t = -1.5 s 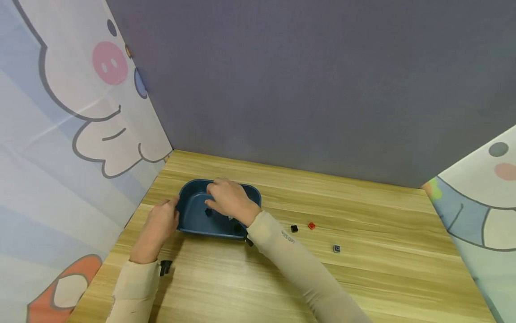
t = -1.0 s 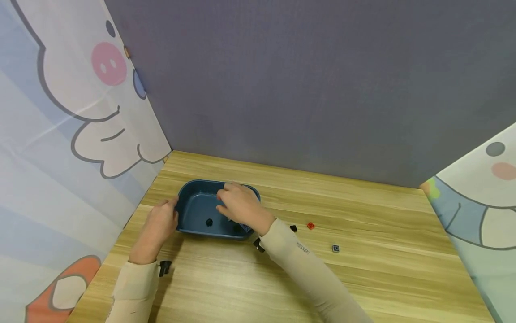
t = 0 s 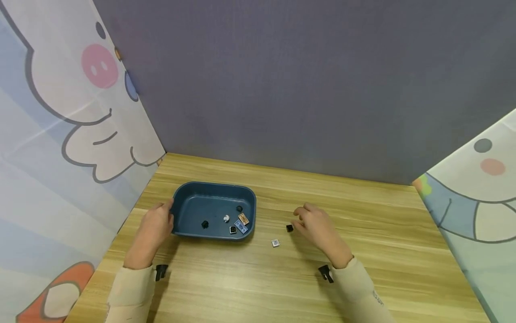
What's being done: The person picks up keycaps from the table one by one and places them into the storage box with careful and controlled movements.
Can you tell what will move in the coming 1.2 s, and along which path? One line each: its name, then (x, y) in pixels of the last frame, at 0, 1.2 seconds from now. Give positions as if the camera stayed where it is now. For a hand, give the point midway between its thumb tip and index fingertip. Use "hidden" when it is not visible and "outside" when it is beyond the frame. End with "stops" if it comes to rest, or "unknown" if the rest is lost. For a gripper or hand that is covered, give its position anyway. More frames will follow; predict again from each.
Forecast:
right hand: (294, 223) (310, 234)

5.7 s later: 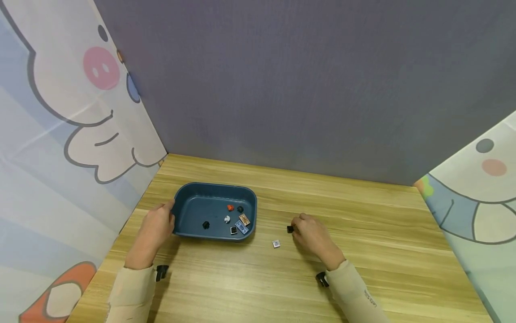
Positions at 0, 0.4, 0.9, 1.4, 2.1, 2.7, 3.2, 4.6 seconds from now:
black keycap: (290, 229) (286, 219) (263, 207) (233, 208) (230, 219) (227, 229) stops
right hand: (294, 235) (290, 223) (266, 211) (233, 214) (222, 221) (244, 226) (269, 238) (276, 248)

